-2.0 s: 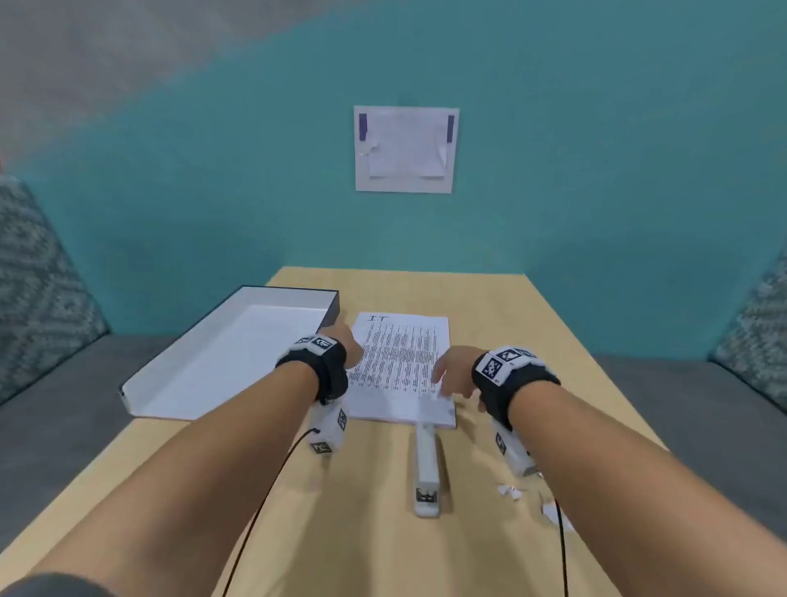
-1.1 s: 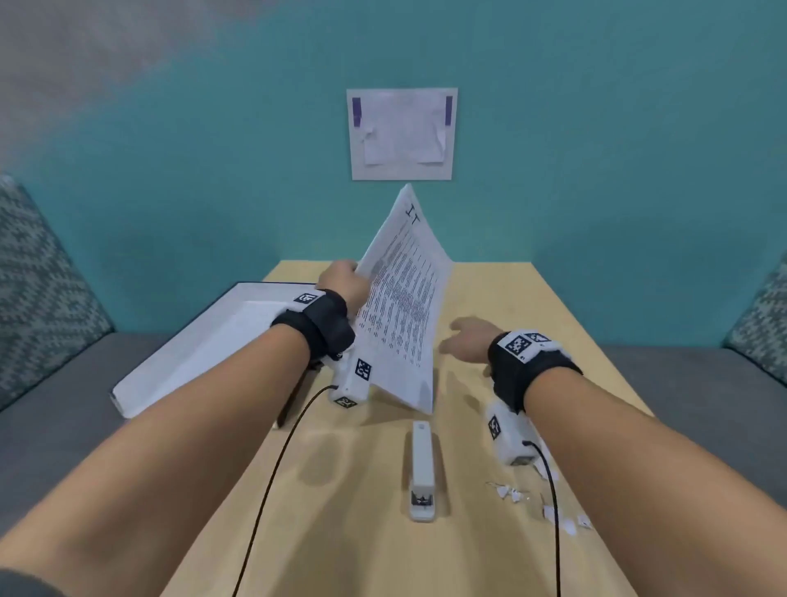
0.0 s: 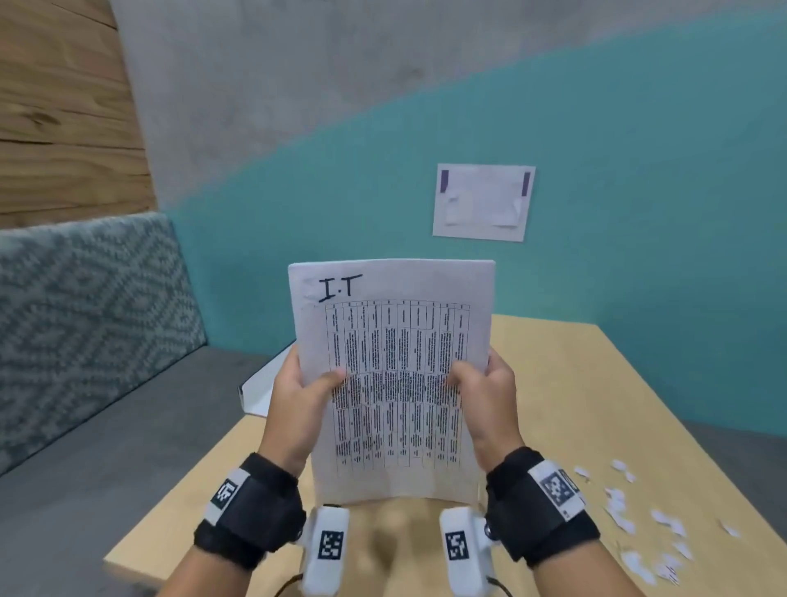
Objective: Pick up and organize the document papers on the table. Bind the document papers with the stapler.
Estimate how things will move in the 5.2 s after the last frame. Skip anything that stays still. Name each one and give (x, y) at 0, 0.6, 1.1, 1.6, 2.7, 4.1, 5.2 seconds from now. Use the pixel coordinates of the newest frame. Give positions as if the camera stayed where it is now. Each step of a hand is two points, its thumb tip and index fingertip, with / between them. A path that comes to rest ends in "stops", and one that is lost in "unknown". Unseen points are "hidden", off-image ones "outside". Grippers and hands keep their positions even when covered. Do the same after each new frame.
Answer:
stack of printed papers marked I.T: (395, 382) (395, 378) (398, 371) (363, 391) (351, 388) (382, 350) (391, 368)
light grey stapler: (496, 507) (496, 507) (496, 507) (496, 507) (496, 507) (496, 507) (520, 428)
left hand: (340, 369)/(336, 337) (338, 385)/(336, 356) (343, 392)/(341, 357) (316, 339)/(341, 324) (268, 390)/(266, 362) (338, 350)/(331, 327) (348, 370)/(343, 344)
right hand: (455, 374)/(446, 351) (452, 382)/(446, 360) (448, 400)/(444, 382) (438, 362)/(434, 349) (435, 384)/(456, 365) (429, 347)/(427, 338) (514, 396)/(517, 412)

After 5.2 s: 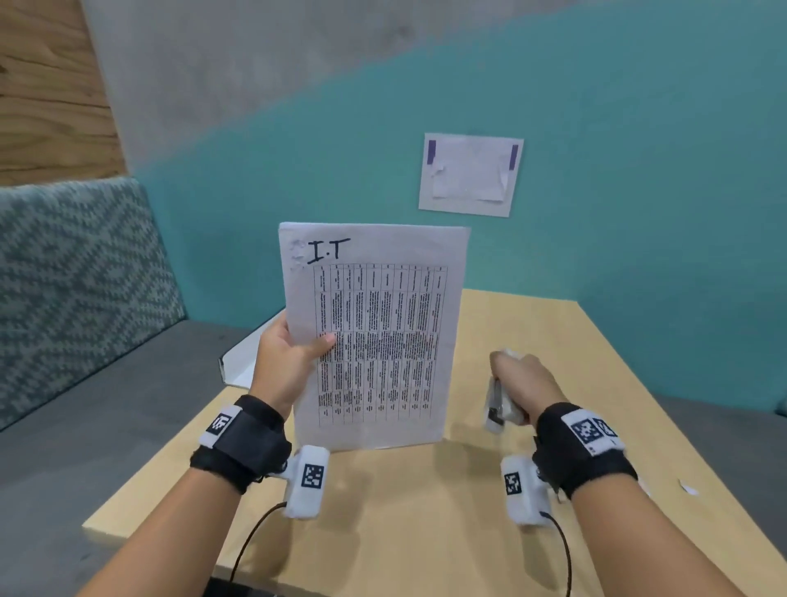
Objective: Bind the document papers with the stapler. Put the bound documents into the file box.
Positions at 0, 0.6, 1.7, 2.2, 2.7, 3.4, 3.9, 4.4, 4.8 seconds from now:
stack of printed papers marked I.T: (374, 337) (382, 344) (396, 351) (403, 345) (404, 339) (389, 347) (390, 352) (387, 348) (376, 323)
light grey stapler: (499, 396) (458, 161) (501, 185) (517, 185) (520, 181) (498, 341) (506, 362) (505, 371) (505, 371)
left hand: (330, 339)/(325, 313) (342, 327)/(338, 304) (352, 324)/(344, 283) (361, 320)/(354, 283) (360, 319)/(354, 282) (348, 328)/(346, 297) (352, 334)/(352, 300) (341, 332)/(339, 301) (330, 321)/(329, 318)
right hand: (495, 365)/(497, 381) (488, 122)/(486, 142) (509, 133)/(503, 166) (529, 131)/(519, 163) (528, 127)/(526, 159) (501, 320)/(510, 324) (498, 352)/(508, 376) (479, 292)/(450, 332) (422, 345)/(416, 328)

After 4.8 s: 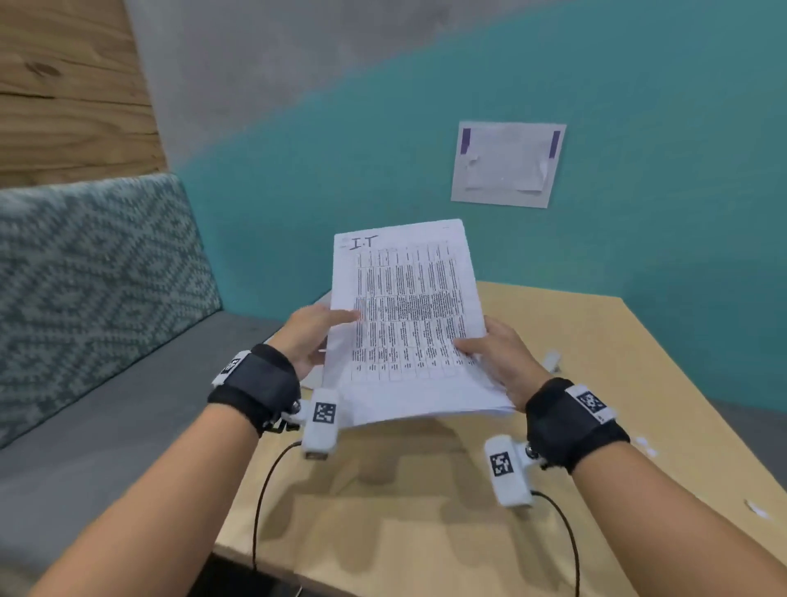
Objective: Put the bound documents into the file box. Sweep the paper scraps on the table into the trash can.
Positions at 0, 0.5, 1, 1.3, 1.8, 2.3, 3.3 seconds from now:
stack of printed papers marked I.T: (408, 320) (351, 320) (351, 324) (351, 330) (361, 336) stops
left hand: (362, 318)/(361, 315) (283, 332)/(299, 321) (300, 319)/(311, 316) (308, 328)/(306, 331) (334, 347)/(334, 345) (481, 381)/(503, 383) unknown
right hand: (457, 345)/(451, 326) (397, 343)/(390, 329) (378, 342)/(379, 331) (371, 343)/(369, 341) (372, 335)/(384, 330) (504, 388)/(491, 392) unknown

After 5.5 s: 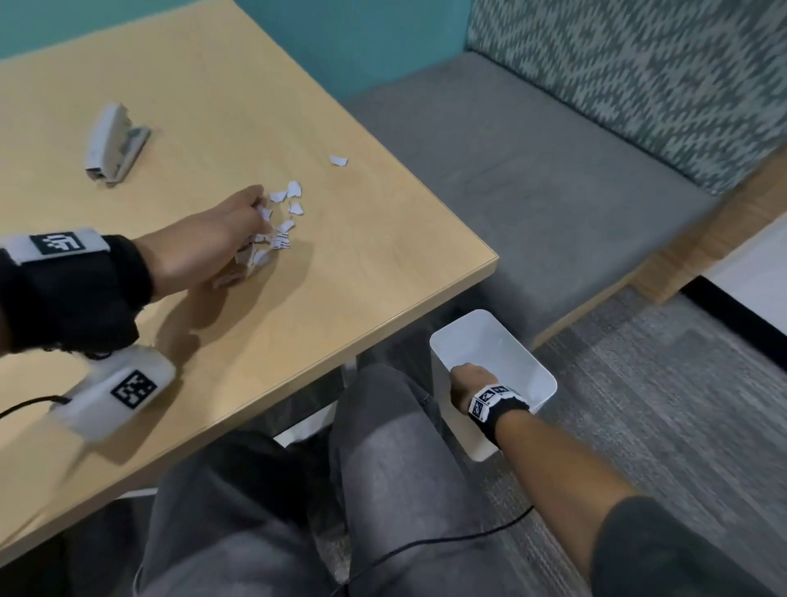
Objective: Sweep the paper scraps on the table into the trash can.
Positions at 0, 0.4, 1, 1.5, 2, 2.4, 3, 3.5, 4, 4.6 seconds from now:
white paper scraps: (275, 227) (279, 225) (286, 251) (298, 250) (294, 238) (316, 242) (339, 253) (400, 255) hidden hidden
white plastic trash can: (489, 379) (482, 380) (472, 366) (474, 374) (474, 390) (486, 393) (485, 402) (508, 412) (562, 450) (544, 443)
left hand: (263, 221)/(259, 217) (269, 224)/(273, 238) (329, 174)/(334, 172) (267, 228)/(261, 198) (316, 258)/(262, 229) (271, 224)/(240, 216) (281, 210)/(267, 215) (390, 271)/(375, 269) (520, 310)/(474, 264) (410, 367)/(363, 281)
right hand: (466, 387)/(462, 385) (447, 360)/(453, 360) (438, 346)/(446, 335) (440, 346)/(448, 333) (436, 352)/(440, 332) (447, 355)/(451, 340) (454, 365)/(463, 362) (474, 382)/(477, 373) (488, 400)/(491, 385) (496, 397)/(508, 391)

